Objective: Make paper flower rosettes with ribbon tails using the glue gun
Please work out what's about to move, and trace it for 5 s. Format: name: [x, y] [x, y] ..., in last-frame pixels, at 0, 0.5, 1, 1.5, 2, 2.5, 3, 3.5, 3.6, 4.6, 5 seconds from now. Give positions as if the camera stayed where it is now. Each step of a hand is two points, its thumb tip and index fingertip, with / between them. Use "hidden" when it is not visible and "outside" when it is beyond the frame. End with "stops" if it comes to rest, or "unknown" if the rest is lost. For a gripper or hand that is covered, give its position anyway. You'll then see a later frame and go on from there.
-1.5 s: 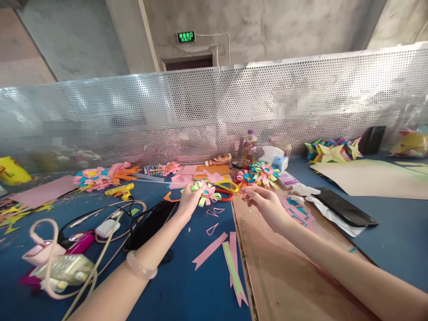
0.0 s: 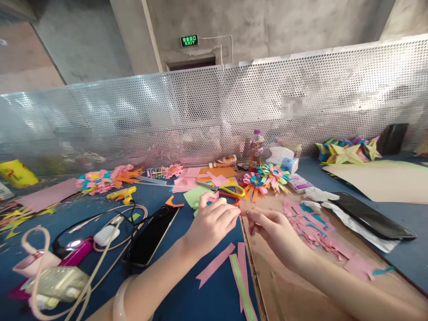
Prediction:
right hand: [248, 211]/[247, 228] [250, 212]/[245, 223] [254, 210]/[254, 226] [252, 210]/[250, 223] [252, 212]/[254, 227] [252, 212]/[253, 228] [247, 214]/[241, 214] [249, 213]/[242, 220] [249, 214]/[243, 223] [248, 215]/[241, 219] [246, 219]/[241, 223]

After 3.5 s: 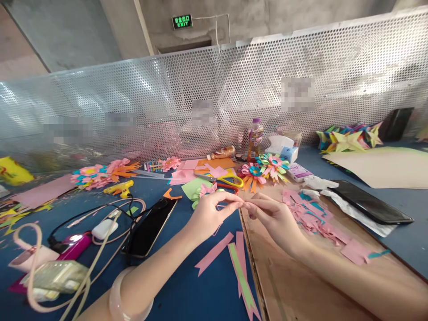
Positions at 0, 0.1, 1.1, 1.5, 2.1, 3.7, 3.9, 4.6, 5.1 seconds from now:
pink and green paper flower: [207, 190] [207, 190] [207, 190] [207, 190] [207, 190] [206, 197] [203, 195] [198, 182] [197, 183]
left hand: [240, 203]/[244, 205] [240, 203]/[244, 206] [240, 203]/[243, 204] [239, 208]/[241, 210] [242, 201]/[244, 204] [202, 193]/[198, 189] unknown
right hand: [247, 204]/[239, 211] [247, 204]/[241, 213] [246, 205]/[239, 209] [243, 209]/[239, 214] [243, 210]/[240, 200] [220, 195]/[217, 190] [216, 190]/[215, 190] [207, 167]/[209, 176] [203, 183]/[204, 183]

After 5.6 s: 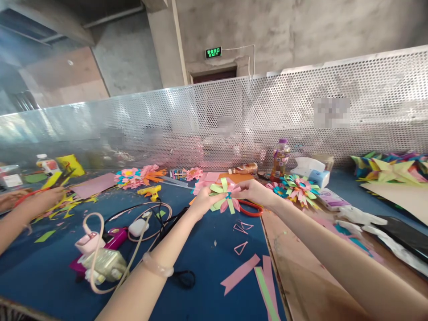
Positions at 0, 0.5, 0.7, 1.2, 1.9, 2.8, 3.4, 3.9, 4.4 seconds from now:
pink and green paper flower: [227, 195] [226, 185] [225, 196] [240, 209] [227, 199] [236, 204] [241, 198] [242, 194] [254, 201]
small pink paper triangle: [240, 248] [240, 248] [240, 248] [240, 248] [239, 249] [238, 189] [242, 184] [245, 186] hidden
left hand: [229, 196]/[229, 190] [216, 177]/[219, 176] [219, 179]/[231, 190] [237, 201]/[237, 201] [221, 189]/[222, 193] [232, 196]/[235, 192] [244, 197]/[246, 188] [247, 200]/[246, 178] [247, 200]/[249, 183]
right hand: [231, 196]/[231, 197] [235, 184]/[240, 188] [240, 195]/[238, 198] [264, 276]/[252, 264] [249, 244]/[246, 249] [246, 194]/[245, 197] [247, 189]/[243, 191] [253, 188]/[248, 192] [255, 184]/[251, 188]

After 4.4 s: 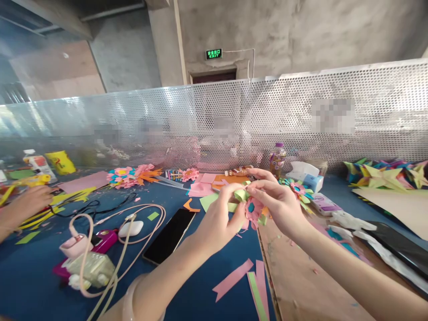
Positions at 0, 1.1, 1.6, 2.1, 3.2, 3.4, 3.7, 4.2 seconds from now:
pink and green paper flower: [249, 206] [243, 195] [243, 196] [241, 199] [244, 215] [243, 215] [242, 216] [248, 222]
left hand: [242, 205]/[244, 188] [238, 204]/[243, 187] [238, 207]/[234, 180] [236, 203]/[231, 176] [237, 198]/[238, 193] [240, 201]/[240, 195] [241, 204]/[242, 194] [243, 206]/[245, 199]
right hand: [251, 189]/[246, 192] [251, 192]/[246, 195] [250, 192]/[246, 198] [246, 194]/[243, 198] [242, 205]/[242, 197] [238, 204]/[245, 205] [244, 200]/[245, 205] [255, 193]/[250, 196]

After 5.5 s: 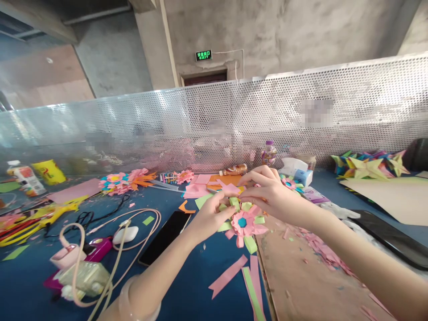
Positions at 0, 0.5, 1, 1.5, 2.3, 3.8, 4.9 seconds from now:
pink and green paper flower: [242, 222] [242, 221] [242, 219] [242, 221] [222, 218] [232, 218] [230, 231]
left hand: [238, 207]/[241, 197] [237, 206]/[240, 194] [235, 204]/[238, 194] [236, 205]/[238, 195] [218, 208]/[221, 201] [228, 212]/[232, 201] [226, 221]/[234, 211]
right hand: [245, 198]/[241, 203] [242, 199]/[238, 202] [246, 190]/[239, 190] [241, 197]/[239, 198] [238, 202]/[234, 199] [241, 207]/[239, 211] [243, 211]/[238, 208]

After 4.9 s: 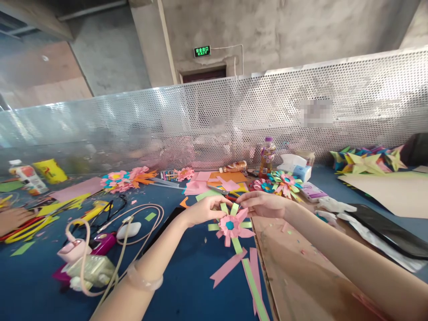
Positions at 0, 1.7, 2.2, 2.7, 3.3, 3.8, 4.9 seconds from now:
pink and green paper flower: [230, 225] [220, 228] stops
yellow glue gun: [94, 211] hidden hidden [188, 154] [238, 152] [220, 214] [222, 244]
green and pink ribbon tail: [255, 291] [255, 291] [255, 291] [255, 291] [255, 291] [218, 295] [209, 304]
pink ribbon tail: [228, 267] [228, 267] [228, 267] [228, 267] [212, 267] [199, 266] [198, 275]
right hand: [243, 205]/[237, 203] [243, 201]/[240, 206] [243, 198]/[242, 205] [228, 183]/[223, 187] [223, 159]/[223, 156] [222, 229]/[212, 225] [232, 245]/[227, 243]

